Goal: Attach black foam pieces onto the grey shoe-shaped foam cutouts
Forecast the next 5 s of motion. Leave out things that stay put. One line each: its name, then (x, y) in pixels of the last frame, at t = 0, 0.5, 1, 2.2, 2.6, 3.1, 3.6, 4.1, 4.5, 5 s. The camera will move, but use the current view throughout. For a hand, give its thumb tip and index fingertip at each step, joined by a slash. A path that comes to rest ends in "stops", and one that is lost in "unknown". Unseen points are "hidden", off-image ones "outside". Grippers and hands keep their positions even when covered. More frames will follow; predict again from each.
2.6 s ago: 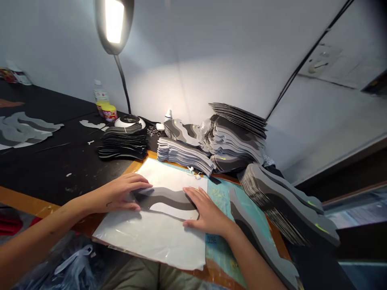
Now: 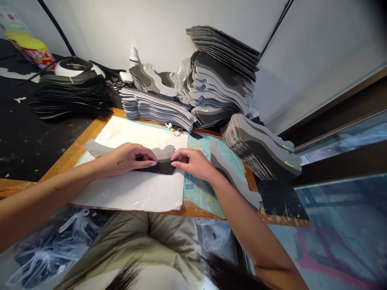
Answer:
black foam piece: (154, 168) (156, 167) (158, 166) (158, 166) (149, 169) (143, 168) (141, 169) (135, 167) (134, 167) (127, 166)
left hand: (156, 164)/(155, 164) (157, 164)/(154, 163) (156, 163)/(154, 163) (157, 163)/(155, 163) (156, 164)/(156, 163) (153, 164)/(146, 164) (152, 165)/(146, 165) (141, 163)/(137, 164) (140, 161)/(138, 163) (136, 161)/(135, 162)
right hand: (172, 164)/(172, 162) (172, 165)/(171, 163) (173, 165)/(172, 162) (173, 168)/(168, 156) (160, 194)/(162, 164) (157, 198)/(159, 167) (142, 203)/(152, 165) (142, 203)/(149, 167) (141, 206)/(150, 167) (122, 202)/(141, 165)

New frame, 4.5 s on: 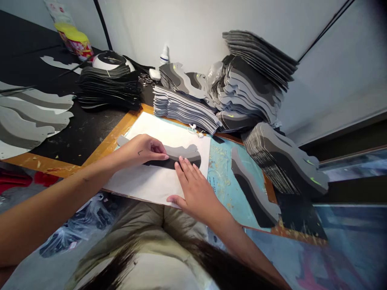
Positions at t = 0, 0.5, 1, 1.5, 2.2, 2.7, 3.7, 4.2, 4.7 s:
grey shoe-shaped foam cutout: (167, 151) (166, 149) (163, 149) (163, 149) (160, 151) (156, 150) (165, 169) (149, 140) (145, 146)
black foam piece: (168, 164) (164, 163) (163, 162) (164, 162) (158, 161) (163, 159) (161, 158) (160, 157) (170, 170)
left hand: (169, 158)/(164, 158) (166, 157)/(162, 157) (163, 157)/(158, 156) (162, 159)/(158, 157) (144, 153)/(156, 152) (136, 165)/(146, 161) (142, 167)/(139, 130) (128, 147)/(134, 151) (166, 171)/(174, 167)
right hand: (163, 200)/(173, 164) (147, 193)/(165, 160) (151, 196)/(165, 161) (150, 197)/(165, 161) (143, 188)/(159, 158) (143, 185)/(151, 154) (224, 160)/(216, 167) (197, 168)/(188, 160) (177, 173)/(177, 164)

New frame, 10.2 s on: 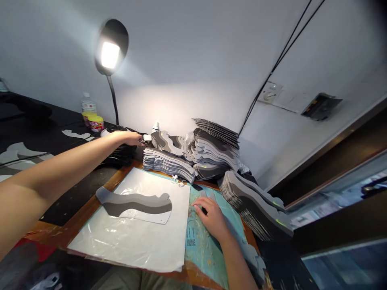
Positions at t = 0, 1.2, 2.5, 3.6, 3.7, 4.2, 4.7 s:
grey shoe-shaped foam cutout: (136, 205) (136, 205) (137, 199) (144, 201) stops
black foam piece: hidden hidden (145, 209) (148, 217) stops
right hand: (197, 204)/(191, 206) (192, 206)/(188, 208) (165, 205)/(170, 208) (164, 215)/(169, 212) (164, 215)/(169, 212) (170, 206)/(172, 206) (167, 212)/(167, 202)

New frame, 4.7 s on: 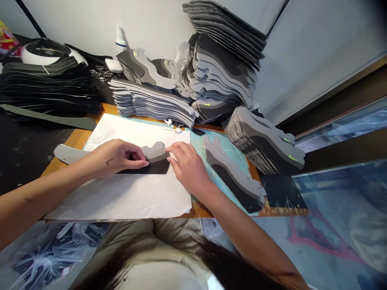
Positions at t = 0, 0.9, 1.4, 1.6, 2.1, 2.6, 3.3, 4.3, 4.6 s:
grey shoe-shaped foam cutout: (132, 155) (128, 156) (128, 156) (129, 156) (130, 156) (125, 155) (123, 154) (121, 156) (134, 169)
black foam piece: (144, 169) (131, 171) (131, 172) (129, 170) (131, 170) (124, 169) (122, 168) (134, 170) (136, 171)
left hand: (150, 165)/(142, 165) (141, 168)/(134, 166) (141, 165)/(134, 166) (129, 167)/(122, 166) (127, 163)/(119, 165) (117, 166)/(112, 167) (107, 167)/(107, 165) (123, 196)/(133, 164) (99, 170)/(99, 142)
right hand: (164, 163)/(163, 153) (151, 195)/(153, 162) (131, 204)/(142, 163) (131, 206)/(141, 164) (130, 210)/(143, 164) (112, 211)/(125, 165) (111, 211)/(125, 166) (159, 173)/(156, 156) (170, 155)/(171, 153)

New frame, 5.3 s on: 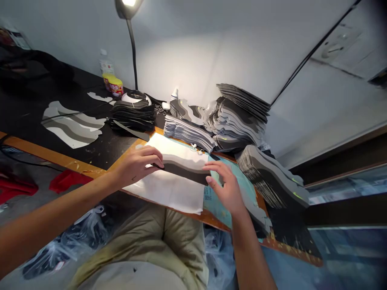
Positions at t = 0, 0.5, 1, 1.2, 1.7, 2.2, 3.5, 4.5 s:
grey shoe-shaped foam cutout: (172, 160) (165, 169) (163, 171) (163, 171) (164, 171) (167, 168) (240, 191) (241, 189)
black foam piece: (178, 171) (167, 177) (167, 176) (167, 176) (165, 180) (170, 180) (235, 198) (235, 196)
black foam piece: (131, 130) (131, 130) (131, 130) (131, 130) (131, 130) (131, 130) (131, 130) (142, 125)
left hand: (161, 165)/(160, 168) (145, 186)/(153, 179) (144, 186)/(154, 179) (144, 186)/(154, 179) (143, 186)/(156, 180) (153, 191)/(164, 175) (121, 119)/(123, 117) (142, 124)/(141, 128)
right hand: (205, 174)/(201, 171) (158, 180)/(156, 175) (157, 179)/(159, 179) (157, 179)/(159, 179) (161, 176)/(159, 170) (171, 170)/(166, 166) (231, 198)/(232, 184) (232, 197)/(234, 182)

